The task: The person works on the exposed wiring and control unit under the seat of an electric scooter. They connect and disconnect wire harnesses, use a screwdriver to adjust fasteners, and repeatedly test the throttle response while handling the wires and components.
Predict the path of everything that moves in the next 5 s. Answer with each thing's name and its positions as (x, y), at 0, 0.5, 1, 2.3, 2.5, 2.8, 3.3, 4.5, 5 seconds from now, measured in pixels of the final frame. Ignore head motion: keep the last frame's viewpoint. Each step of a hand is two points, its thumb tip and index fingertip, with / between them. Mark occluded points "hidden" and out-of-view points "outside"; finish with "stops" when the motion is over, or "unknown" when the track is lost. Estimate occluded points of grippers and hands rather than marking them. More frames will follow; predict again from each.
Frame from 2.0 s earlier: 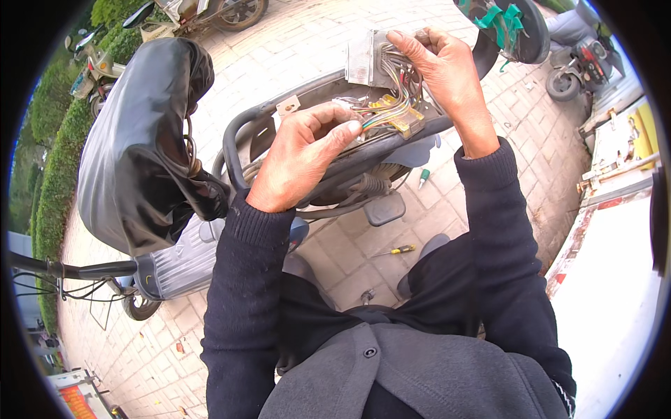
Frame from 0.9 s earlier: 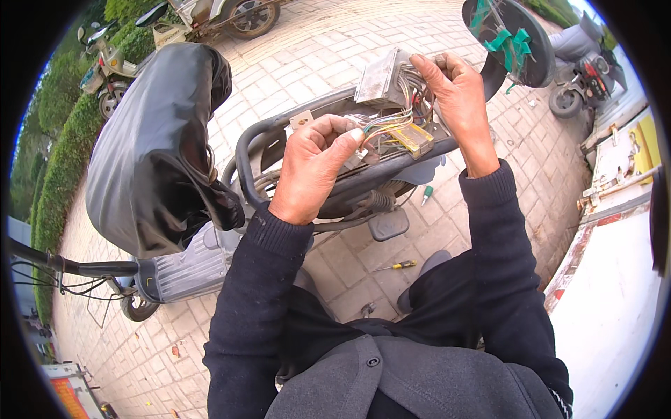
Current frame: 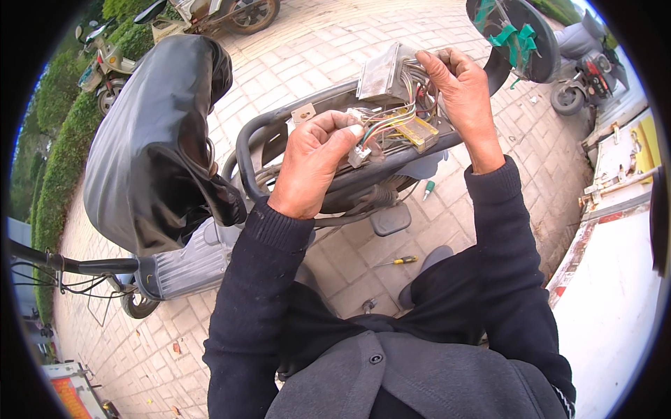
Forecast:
silver metal controller box: (384, 74) (382, 73) (382, 75) (384, 87) (425, 57) (442, 52) (455, 52) (448, 51) (444, 47)
multicolored wire harness with connectors: (388, 118) (390, 122) (392, 123) (386, 129) (386, 129) (410, 111) (404, 90) (391, 85) (386, 69)
left hand: (360, 130)/(364, 129) (358, 126)/(367, 127) (363, 138)/(367, 137) (405, 186)/(421, 152) (410, 177)/(424, 142) (387, 143)/(389, 117) (377, 101)/(368, 102) (368, 83)/(366, 83) (358, 59)/(356, 62)
right hand: (416, 56)/(420, 62) (416, 57)/(419, 66) (412, 59)/(417, 66) (396, 86)/(422, 79) (464, 56)/(445, 62) (481, 66)/(457, 64) (492, 72)/(465, 64) (479, 69)/(458, 66) (474, 68)/(455, 65)

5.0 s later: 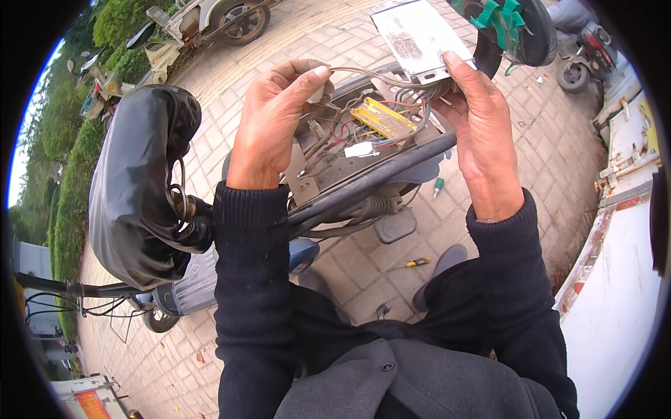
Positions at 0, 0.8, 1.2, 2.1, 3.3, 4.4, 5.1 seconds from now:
silver metal controller box: (419, 39) (416, 44) (418, 45) (416, 44) (413, 43) (418, 42) (405, 44)
multicolored wire harness with connectors: (362, 73) (365, 100) (373, 102) (371, 99) (363, 84) (364, 92) (350, 131)
left hand: (325, 70)/(326, 72) (329, 100)/(337, 101) (344, 101)/(347, 105) (340, 101)/(345, 105) (333, 81)/(335, 88) (342, 81)/(342, 75) (236, 227)/(228, 214)
right hand: (456, 58)/(437, 57) (457, 55)/(438, 57) (456, 56)/(439, 61) (453, 58)/(440, 63) (454, 57)/(437, 62) (459, 50)/(446, 55) (449, 41)/(448, 49)

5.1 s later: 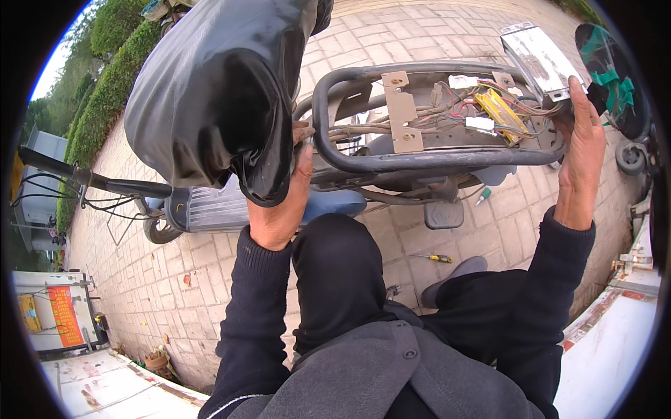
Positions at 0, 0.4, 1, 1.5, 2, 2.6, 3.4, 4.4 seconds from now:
silver metal controller box: (542, 62) (533, 62) (527, 64) (523, 65) (538, 64) (505, 75) (469, 74) (469, 74)
left hand: (309, 151)/(306, 134) (312, 155)/(305, 136) (312, 148)/(309, 131) (312, 152)/(307, 140) (313, 156)/(312, 142) (341, 157)/(349, 138) (296, 141)/(291, 130) (334, 117)/(346, 105)
right hand: (573, 80)/(562, 83) (574, 79)/(565, 76) (564, 69)/(558, 73) (564, 76)/(556, 76) (574, 78)/(557, 77) (519, 69)/(527, 72) (573, 148)/(590, 118) (430, 261)/(430, 256)

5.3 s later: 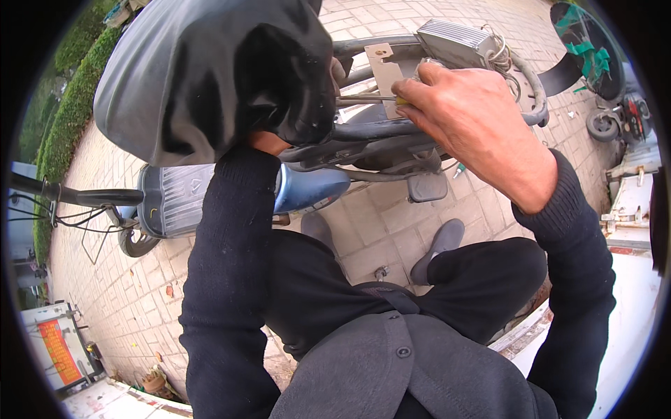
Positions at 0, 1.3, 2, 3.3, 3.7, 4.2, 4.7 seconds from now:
yellow and black screwdriver: (398, 100) (367, 97) (382, 98) (359, 81) (355, 66) hidden hidden
right hand: (414, 111)/(413, 92) (390, 94)/(400, 82) (395, 105)/(400, 98) (376, 93)/(385, 75) (370, 98)/(384, 80) (371, 98)/(381, 74) (362, 80)/(367, 69)

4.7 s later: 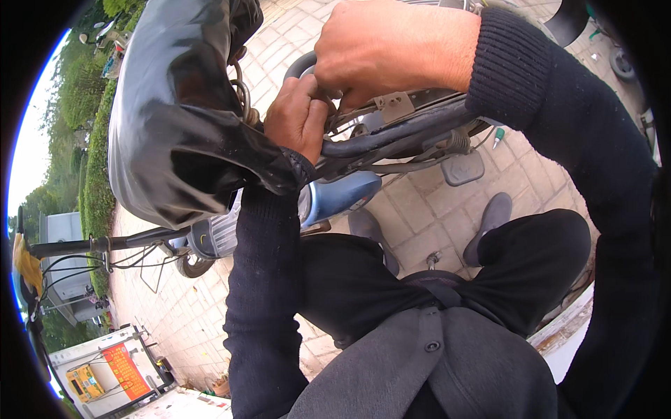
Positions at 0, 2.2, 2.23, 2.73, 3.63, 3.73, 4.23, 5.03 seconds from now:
yellow and black screwdriver: hidden hidden hidden (370, 113) (360, 119) (357, 123) (334, 116) (306, 75)
left hand: (316, 101)/(327, 93) (331, 107)/(319, 91) (333, 107)/(320, 90) (342, 108)/(322, 90) (316, 138)/(301, 110) (313, 141)/(304, 117) (314, 134)/(304, 124) (318, 120)/(310, 113)
right hand: (350, 86)/(356, 70) (432, 47)/(400, 41) (430, 49)/(398, 44) (398, 127)/(370, 117) (384, 117)/(372, 104) (376, 126)/(372, 114) (354, 123)/(355, 107) (249, 50)/(248, 39)

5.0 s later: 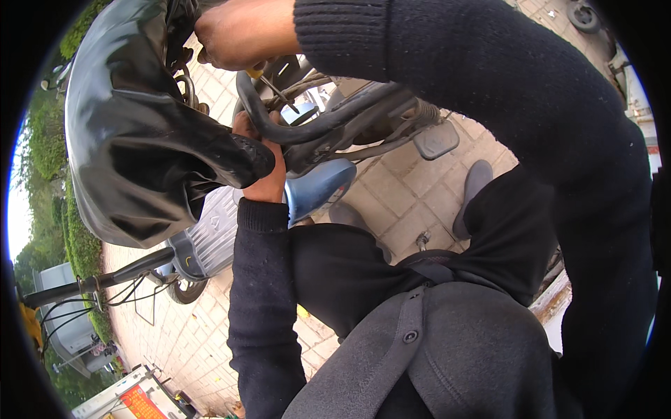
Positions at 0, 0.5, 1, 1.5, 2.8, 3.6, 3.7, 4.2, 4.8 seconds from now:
yellow and black screwdriver: (259, 74) (255, 67) (285, 72) (283, 117) (278, 60) (300, 72) (303, 74) (322, 86) (332, 93)
right hand: (199, 60)/(197, 50) (213, 50)/(223, 42) (267, 59)/(276, 33) (275, 156)/(284, 134) (248, 54)/(262, 36) (349, 141)/(346, 128) (341, 145)/(338, 132) (334, 83)/(354, 68) (354, 90)/(370, 85)

